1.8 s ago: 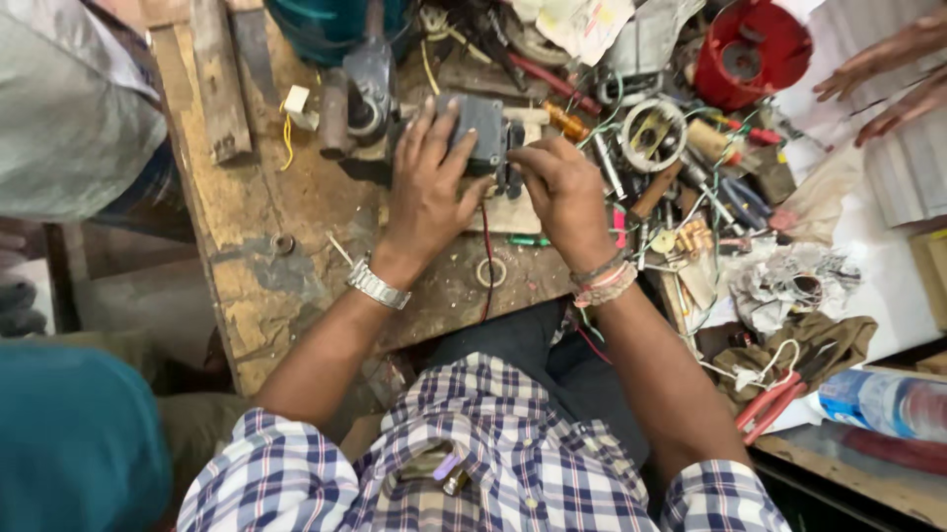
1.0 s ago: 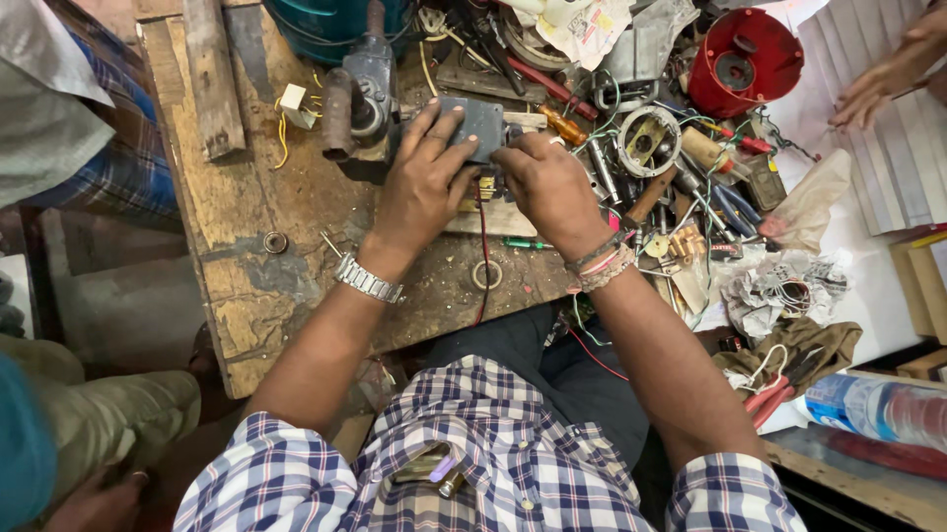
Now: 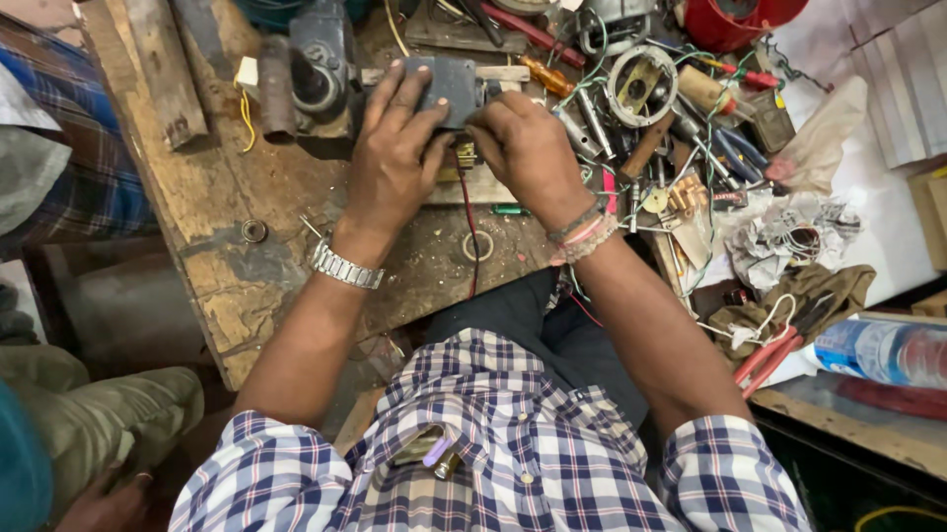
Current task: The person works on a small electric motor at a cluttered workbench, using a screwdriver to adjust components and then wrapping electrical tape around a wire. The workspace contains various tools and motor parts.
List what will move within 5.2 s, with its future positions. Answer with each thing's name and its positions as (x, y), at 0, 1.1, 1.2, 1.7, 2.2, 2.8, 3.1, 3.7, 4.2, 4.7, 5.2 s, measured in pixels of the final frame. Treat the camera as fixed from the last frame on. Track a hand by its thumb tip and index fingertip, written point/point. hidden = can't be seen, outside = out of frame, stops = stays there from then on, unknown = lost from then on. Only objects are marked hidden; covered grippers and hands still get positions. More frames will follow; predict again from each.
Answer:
small green-handled screwdriver: (506, 210) (518, 86) (511, 82) (508, 77) hidden hidden hidden (511, 95) hidden hidden hidden
left hand: (444, 138)/(441, 106) (468, 142)/(464, 120) (467, 139)/(467, 120) (471, 135)/(470, 118) (477, 131)/(478, 106) (379, 254)/(378, 230) (300, 296)/(292, 289) (311, 312)/(313, 306) (372, 242)/(364, 226) (400, 118)/(393, 105) (404, 118)/(400, 94)
right hand: (470, 132)/(473, 118) (514, 109)/(529, 53) (506, 103)/(513, 45) (506, 98)/(503, 42) (480, 92)/(470, 39) (501, 102)/(487, 60) unknown

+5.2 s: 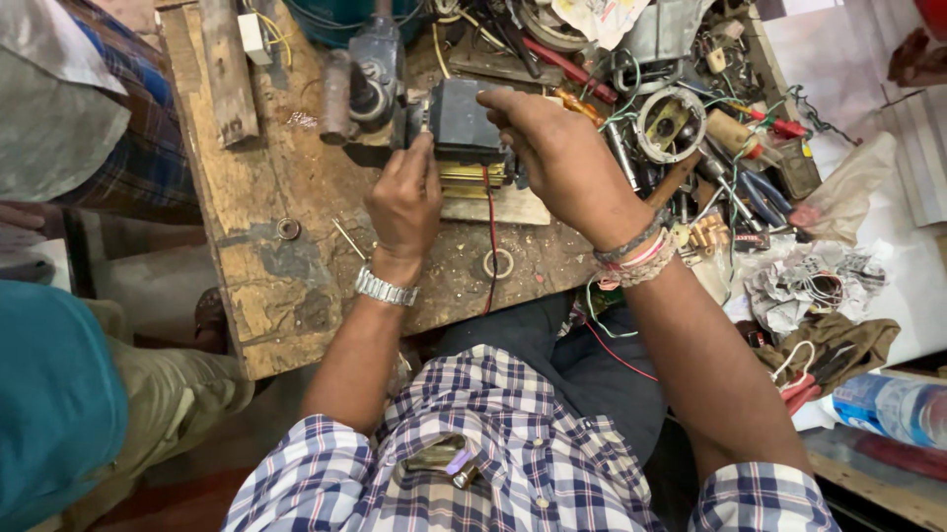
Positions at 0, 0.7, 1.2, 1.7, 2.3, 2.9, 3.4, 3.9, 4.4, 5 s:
right hand: (510, 135)/(485, 92) (504, 126)/(486, 80) (503, 131)/(488, 92) (507, 120)/(488, 74) (509, 130)/(483, 84) (510, 131)/(490, 92) (518, 123)/(491, 87) (514, 136)/(486, 83) (467, 103)/(454, 51) (448, 126)/(427, 88)

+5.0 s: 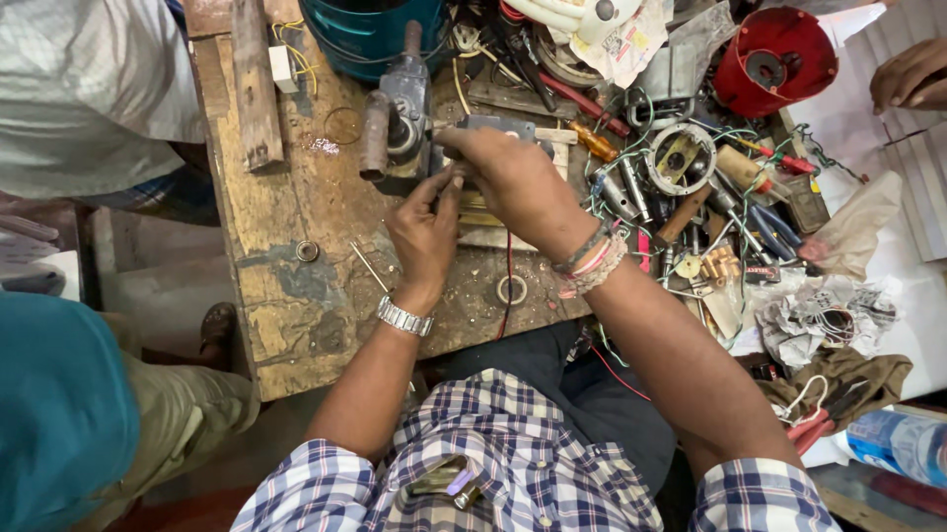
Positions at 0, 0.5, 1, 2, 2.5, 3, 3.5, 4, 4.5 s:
right hand: (464, 164)/(447, 129) (461, 156)/(445, 118) (453, 147)/(426, 100) (454, 154)/(427, 122) (452, 146)/(442, 101) (447, 158)/(424, 114) (463, 161)/(438, 116) (454, 165)/(414, 112) (462, 173)/(431, 123)

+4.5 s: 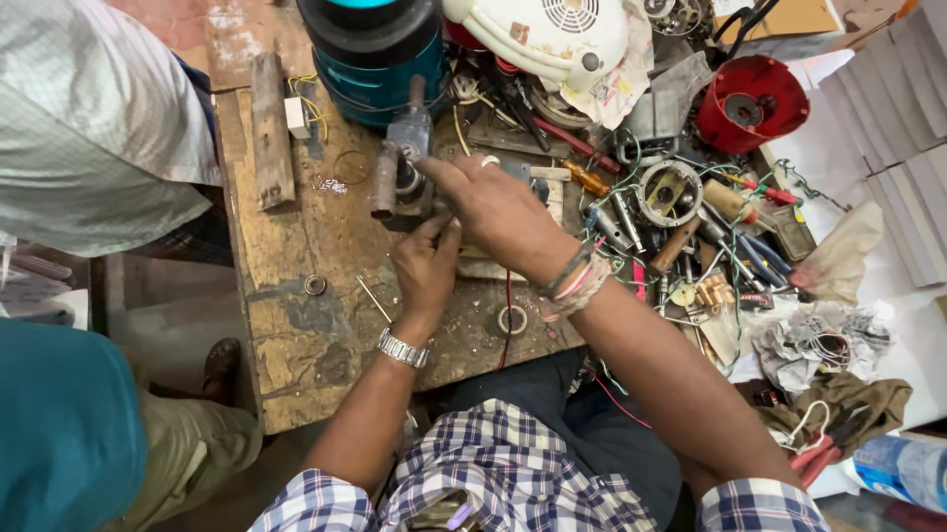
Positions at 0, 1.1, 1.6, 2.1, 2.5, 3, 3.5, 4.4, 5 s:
small green-handled screwdriver: hidden hidden hidden hidden hidden hidden hidden (664, 218) (606, 152)
left hand: (455, 221)/(450, 211) (455, 223)/(451, 216) (384, 312)/(372, 305) (346, 368)/(340, 367) (343, 361)/(340, 360) (368, 368)/(362, 355) (427, 335)/(436, 326) (542, 166)/(546, 156) (544, 169)/(545, 158)
right hand: (457, 208)/(428, 163) (450, 203)/(415, 153) (454, 200)/(439, 163) (470, 199)/(437, 156) (467, 200)/(436, 156) (482, 204)/(464, 165) (479, 202)/(454, 159) (660, 216)/(672, 186) (596, 159)/(597, 118)

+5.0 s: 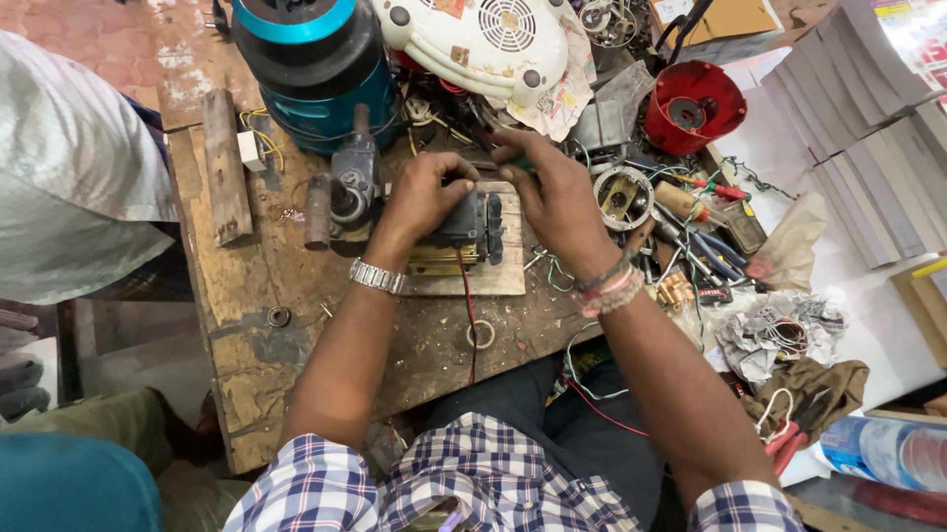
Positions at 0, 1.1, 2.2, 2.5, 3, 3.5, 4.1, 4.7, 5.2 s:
right hand: (509, 172)/(501, 132) (459, 164)/(447, 120) (457, 171)/(438, 125) (450, 176)/(429, 128) (460, 180)/(441, 131) (463, 178)/(440, 128) (469, 174)/(442, 124) (470, 183)/(442, 133) (467, 189)/(437, 133)

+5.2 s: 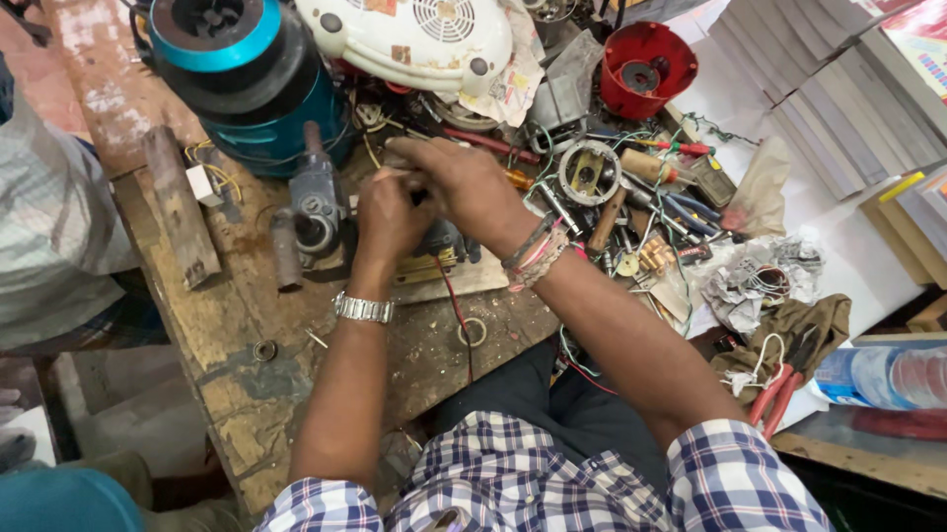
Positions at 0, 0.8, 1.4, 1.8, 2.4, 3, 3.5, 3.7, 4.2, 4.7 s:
small green-handled screwdriver: hidden (487, 178) hidden hidden (491, 164) (452, 140) hidden hidden hidden (444, 145)
left hand: (435, 197)/(427, 185) (444, 187)/(442, 176) (425, 174)/(421, 142) (419, 171)/(422, 146) (416, 176)/(428, 164) (419, 183)/(434, 172) (415, 179)/(422, 168) (415, 177)/(421, 167) (418, 180)/(421, 168) (422, 184)/(426, 173)
right hand: (429, 191)/(389, 141) (480, 173)/(483, 140) (481, 202)/(479, 182) (491, 190)/(491, 175) (489, 175)/(487, 155) (446, 147)/(440, 118) (420, 170)/(394, 142) (421, 165)/(384, 136) (422, 169)/(395, 143) (443, 177)/(401, 144)

